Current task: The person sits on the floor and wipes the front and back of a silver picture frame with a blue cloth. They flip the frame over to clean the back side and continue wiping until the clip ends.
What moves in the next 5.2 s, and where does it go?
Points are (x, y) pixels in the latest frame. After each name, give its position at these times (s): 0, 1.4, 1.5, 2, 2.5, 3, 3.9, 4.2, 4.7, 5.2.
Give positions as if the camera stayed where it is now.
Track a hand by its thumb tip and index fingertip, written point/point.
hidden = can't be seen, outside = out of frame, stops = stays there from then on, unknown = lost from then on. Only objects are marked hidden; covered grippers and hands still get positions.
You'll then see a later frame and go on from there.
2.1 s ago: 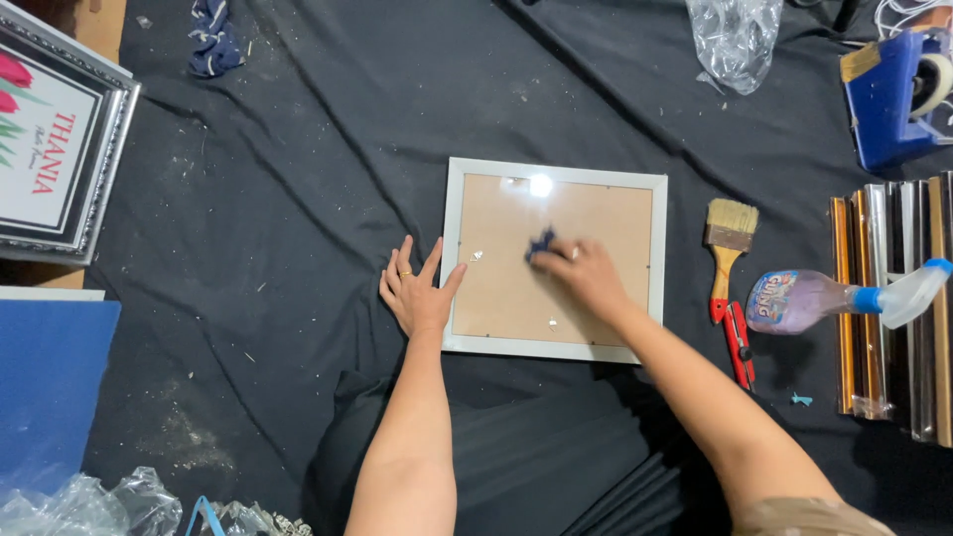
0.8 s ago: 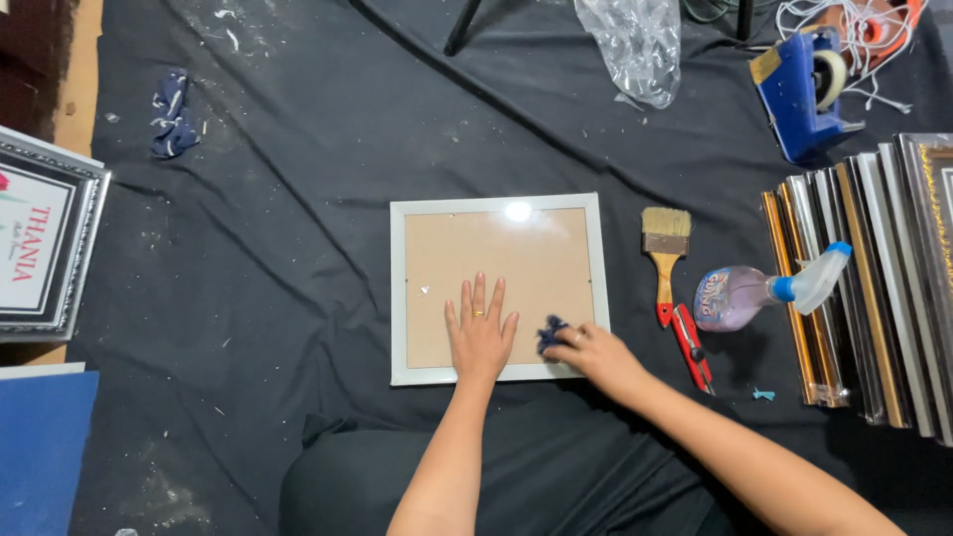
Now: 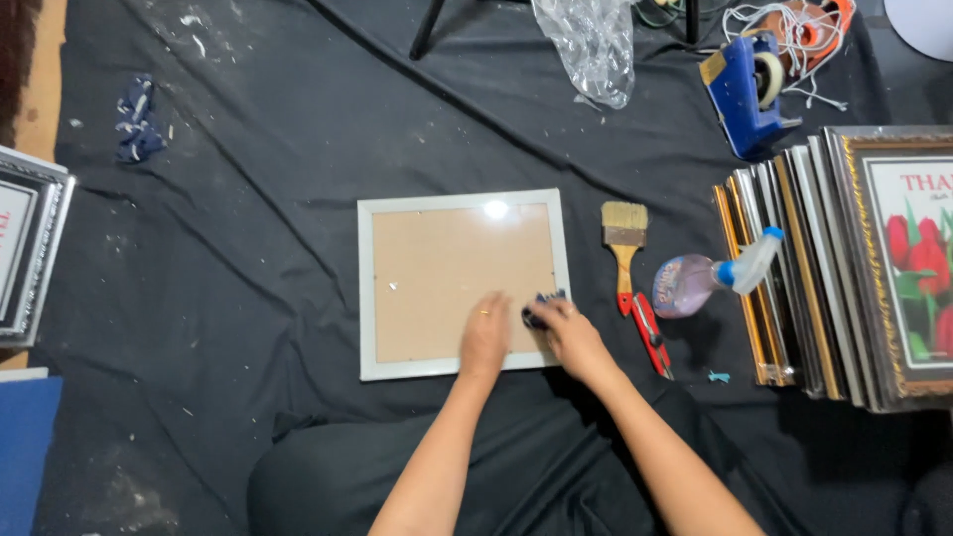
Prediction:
dark blue wiping cloth: (542, 311) (446, 337) (510, 335) (395, 342) (535, 307) (382, 299) (383, 273) (533, 254) (370, 255) (508, 232)
left hand: (505, 312)/(508, 295) (444, 339)/(452, 341) (515, 339)/(520, 340) (395, 365)/(388, 347) (550, 340)/(546, 319) (397, 312)/(375, 305) (392, 287)/(388, 268) (544, 275)/(552, 258) (380, 270)/(381, 258) (509, 248)/(521, 240)
right hand: (552, 331)/(531, 305) (576, 302)/(570, 293) (573, 301)/(569, 291) (572, 297)/(570, 289) (569, 297)/(565, 274) (565, 300)/(563, 277) (573, 295)/(566, 279) (572, 294)/(565, 278) stops

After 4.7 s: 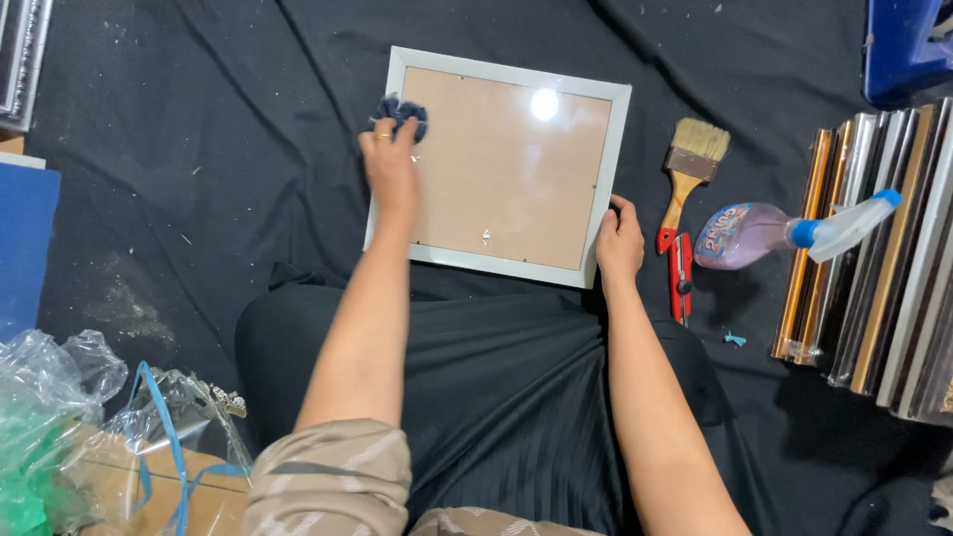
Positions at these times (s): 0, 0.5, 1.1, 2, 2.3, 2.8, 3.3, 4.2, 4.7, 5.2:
dark blue wiping cloth: (401, 118) (564, 128) (580, 113) (407, 55) (431, 61) (595, 82) (606, 140) (589, 136) (543, 182) (526, 99)
left hand: (408, 138)/(412, 124) (560, 148)/(577, 142) (584, 140)/(598, 124) (416, 81)/(418, 56) (439, 87)/(442, 64) (592, 116)/(608, 88) (595, 169)/(621, 154) (575, 145)/(596, 141) (534, 205)/(554, 195) (509, 116)/(530, 107)
right hand: (613, 212)/(611, 197) (615, 210)/(611, 200) (613, 209)/(610, 200) (613, 207)/(611, 202) (612, 206)/(610, 202) (613, 206)/(611, 201) (630, 207)/(616, 192) (639, 198)/(632, 195) (631, 197)/(625, 187) (602, 199)/(614, 178)

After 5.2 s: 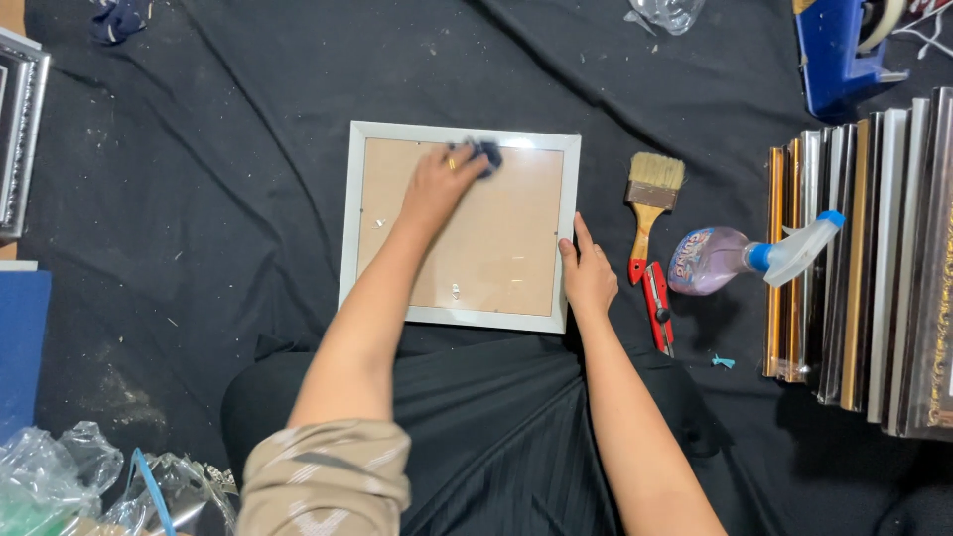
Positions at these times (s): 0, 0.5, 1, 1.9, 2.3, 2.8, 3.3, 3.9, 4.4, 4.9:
dark blue wiping cloth: (481, 155) (443, 295) (437, 141) (413, 137) (361, 281) (377, 120) (361, 228) (521, 292) (398, 242) (554, 232)
left hand: (467, 171)/(486, 161) (432, 314)/(448, 308) (426, 157)/(441, 147) (402, 153)/(413, 142) (344, 301)/(360, 297) (367, 140)/(374, 124) (351, 250)/(362, 242) (528, 317)/(537, 302) (410, 269)/(416, 259) (554, 258)/(564, 245)
right hand: (566, 240)/(577, 217) (566, 239)/(577, 216) (567, 238)/(579, 216) (570, 238)/(582, 216) (569, 237)/(580, 215) (570, 239)/(582, 216) (567, 239)/(579, 215) (591, 234)/(578, 222) stops

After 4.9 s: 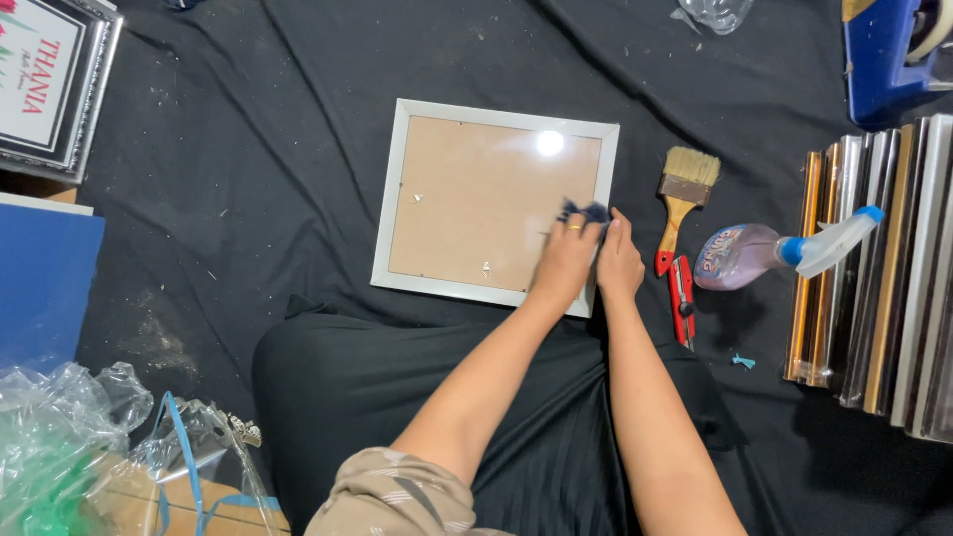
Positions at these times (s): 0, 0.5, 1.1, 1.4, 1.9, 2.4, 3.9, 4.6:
dark blue wiping cloth: (585, 216) (401, 165) (566, 174) (413, 132) (530, 130) (456, 110) (564, 242) (524, 277)
left hand: (583, 242)/(594, 229) (401, 190)/(402, 177) (563, 195)/(569, 187) (416, 151)/(415, 143) (532, 158)/(540, 153) (463, 128)/(466, 116) (546, 254)/(564, 248) (507, 292)/(523, 287)
right hand: (618, 221)/(612, 211) (618, 222)/(613, 212) (612, 225)/(612, 213) (609, 225)/(610, 212) (609, 227)/(612, 214) (610, 226)/(612, 216) (619, 223)/(624, 208) (600, 224)/(609, 206)

